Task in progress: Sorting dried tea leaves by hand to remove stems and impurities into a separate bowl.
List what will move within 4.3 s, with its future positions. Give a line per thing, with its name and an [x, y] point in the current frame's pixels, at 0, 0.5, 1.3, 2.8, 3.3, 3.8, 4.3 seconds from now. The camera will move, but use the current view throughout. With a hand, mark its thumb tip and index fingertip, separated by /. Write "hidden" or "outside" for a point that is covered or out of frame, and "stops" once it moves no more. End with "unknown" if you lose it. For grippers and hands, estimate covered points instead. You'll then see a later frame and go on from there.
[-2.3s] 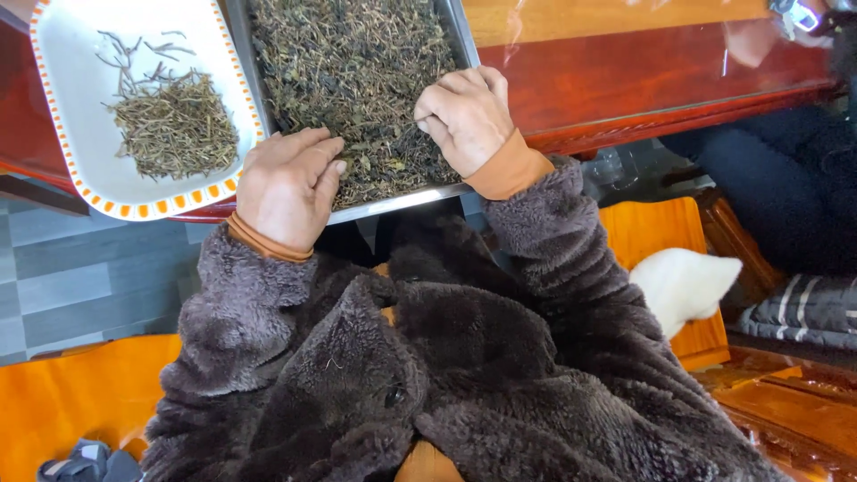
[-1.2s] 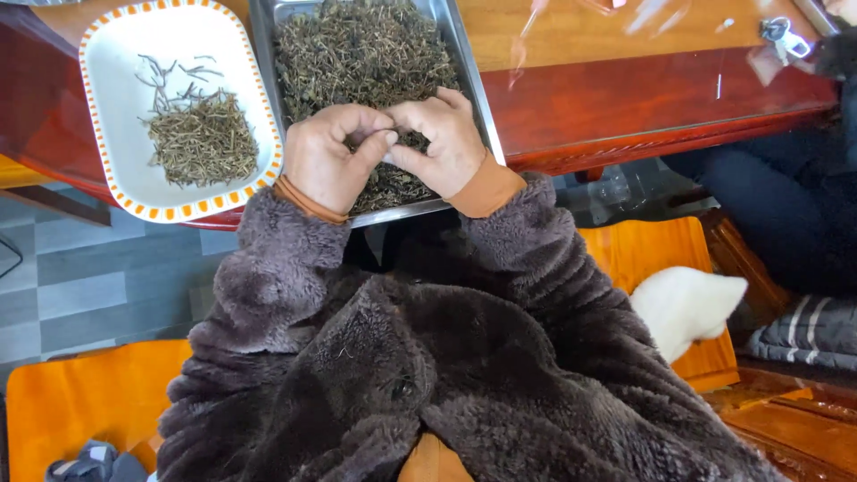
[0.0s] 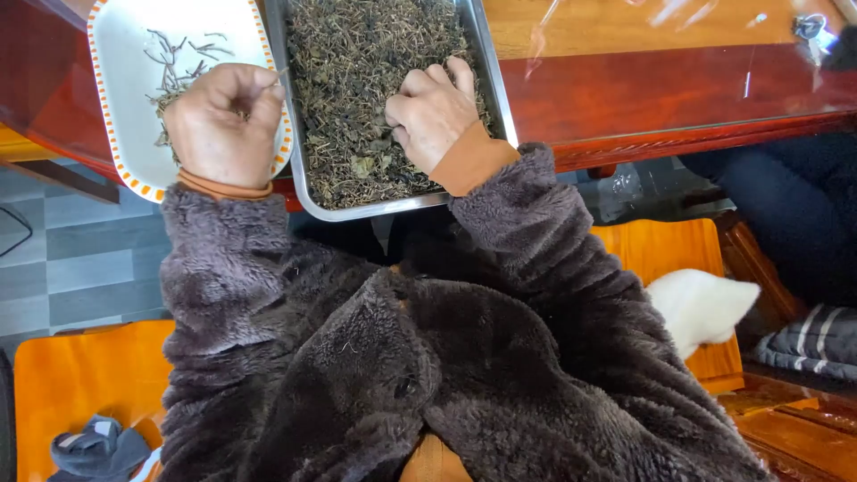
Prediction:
thin dried tea stem: hidden [399, 123] [398, 131] [392, 137] [201, 87] hidden hidden
left hand: [273, 83]/[274, 83] [334, 109]/[342, 112] [367, 128]/[384, 122] [383, 135]/[386, 135] [195, 90]/[201, 82] [270, 102]/[264, 72] [410, 135]/[411, 118]
right hand: [397, 127]/[396, 127] [414, 119]/[407, 127] [411, 132]/[407, 132] [395, 144]/[391, 138] [480, 113]/[477, 111] [450, 136]/[438, 137] [455, 115]/[451, 124]

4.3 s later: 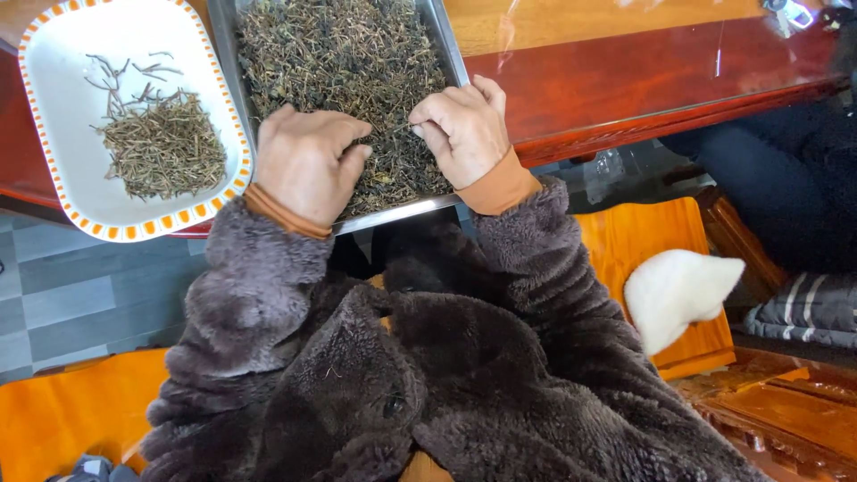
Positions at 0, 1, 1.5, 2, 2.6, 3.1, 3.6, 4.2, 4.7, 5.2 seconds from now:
right hand: [420, 118]/[416, 127] [377, 149]/[383, 118] [381, 149]/[383, 120] [394, 143]/[382, 124] [389, 137]/[372, 129] [395, 107]/[396, 104] [409, 118]/[401, 109] [394, 125]/[395, 137] [395, 119]/[389, 121] [382, 119]/[402, 138]

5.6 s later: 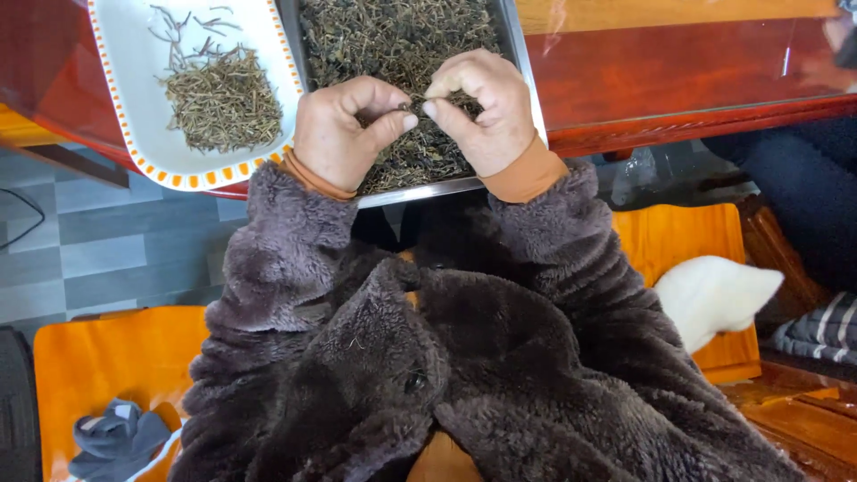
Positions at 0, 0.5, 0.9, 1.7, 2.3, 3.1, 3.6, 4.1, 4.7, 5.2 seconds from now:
left hand: [416, 114]/[406, 106] [406, 92]/[399, 99] [409, 97]/[404, 97] [407, 101]/[418, 96] [398, 93]/[397, 71] [356, 86]/[355, 78] [203, 79]/[205, 67] [207, 79]/[200, 59] unknown
right hand: [424, 96]/[432, 100] [410, 101]/[422, 99] [417, 103]/[423, 96] [428, 95]/[430, 110] [439, 93]/[442, 100] [386, 131]/[388, 105] [396, 131]/[393, 104] [433, 85]/[426, 76] [383, 151]/[376, 138] [399, 105]/[396, 111]

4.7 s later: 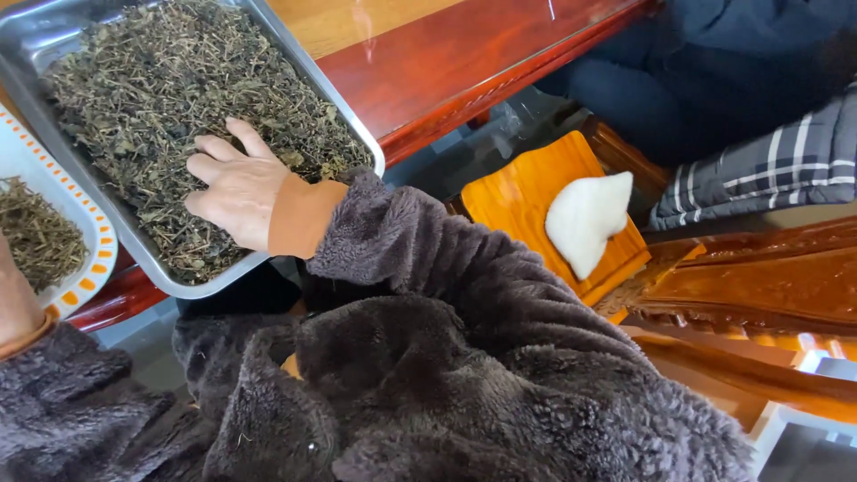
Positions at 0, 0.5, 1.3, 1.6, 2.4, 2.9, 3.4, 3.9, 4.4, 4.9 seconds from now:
right hand: [219, 218]/[204, 208] [203, 171]/[201, 179] [208, 175]/[196, 171] [222, 164]/[204, 163] [217, 161]/[212, 153] [247, 160]/[246, 149] [297, 132]/[302, 115] [304, 133]/[297, 107] [309, 125]/[307, 119] [292, 125]/[292, 100]

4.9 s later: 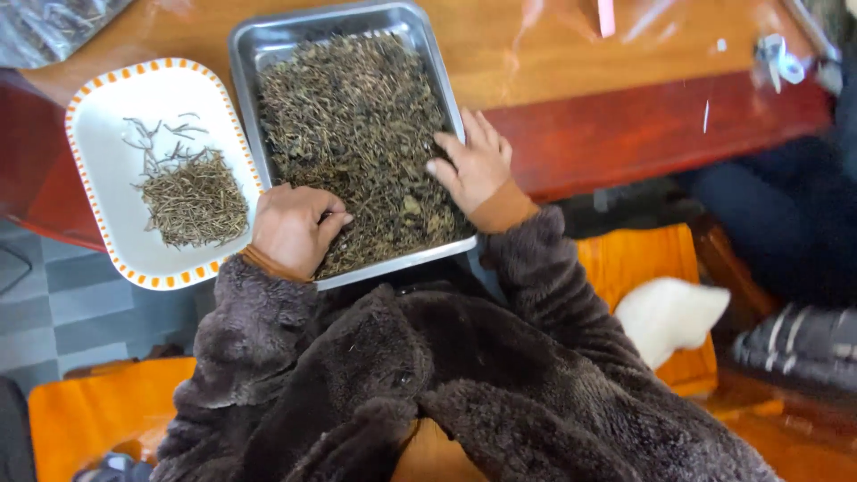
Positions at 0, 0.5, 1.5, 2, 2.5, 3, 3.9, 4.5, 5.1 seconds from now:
thin dried tea stem: hidden hidden hidden [381, 183] [394, 207] [292, 193] hidden hidden hidden
left hand: [349, 213]/[343, 210] [346, 208]/[341, 212] [334, 183]/[339, 175] [378, 195]/[379, 187] [391, 210]/[391, 210] [284, 192]/[279, 193] [320, 186]/[319, 178] [366, 208]/[364, 189] [360, 216]/[360, 201]
right hand: [430, 160]/[437, 138] [398, 166]/[395, 133] [387, 152]/[383, 153] [384, 184]/[385, 181] [393, 211]/[400, 207] [414, 185]/[420, 183] [422, 186]/[427, 187] [429, 189]/[432, 186] [383, 159]/[398, 150]

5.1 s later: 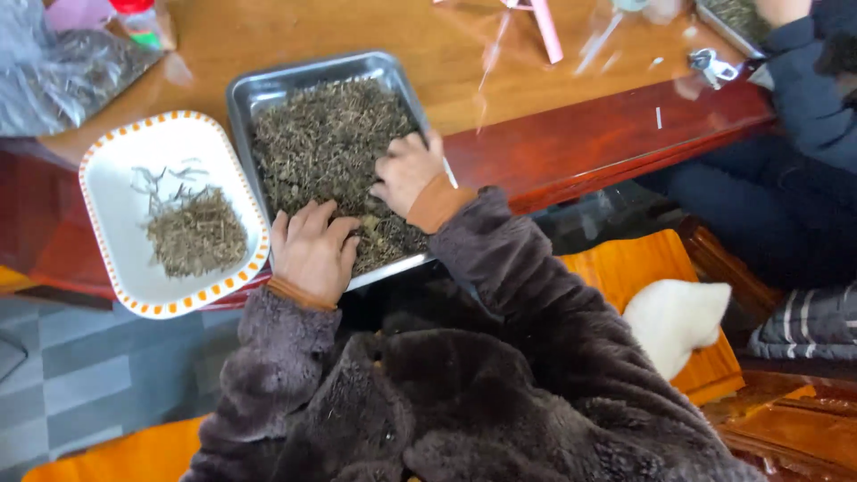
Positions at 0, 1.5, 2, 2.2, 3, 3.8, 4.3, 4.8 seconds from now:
dark dried tea sprig: hidden [362, 212] [324, 208] hidden hidden hidden hidden hidden
left hand: [356, 237]/[355, 223] [351, 209]/[345, 216] [316, 204]/[311, 212] [202, 204]/[208, 212] [328, 222]/[318, 229] [339, 235]/[329, 226] [322, 219]/[318, 224] [323, 218]/[319, 220]
right hand: [373, 189]/[386, 178] [362, 221]/[361, 204] [386, 186]/[395, 198] [405, 192]/[405, 195] [393, 191]/[397, 200] [388, 227]/[390, 217] [391, 205]/[395, 215] [369, 208]/[371, 214]

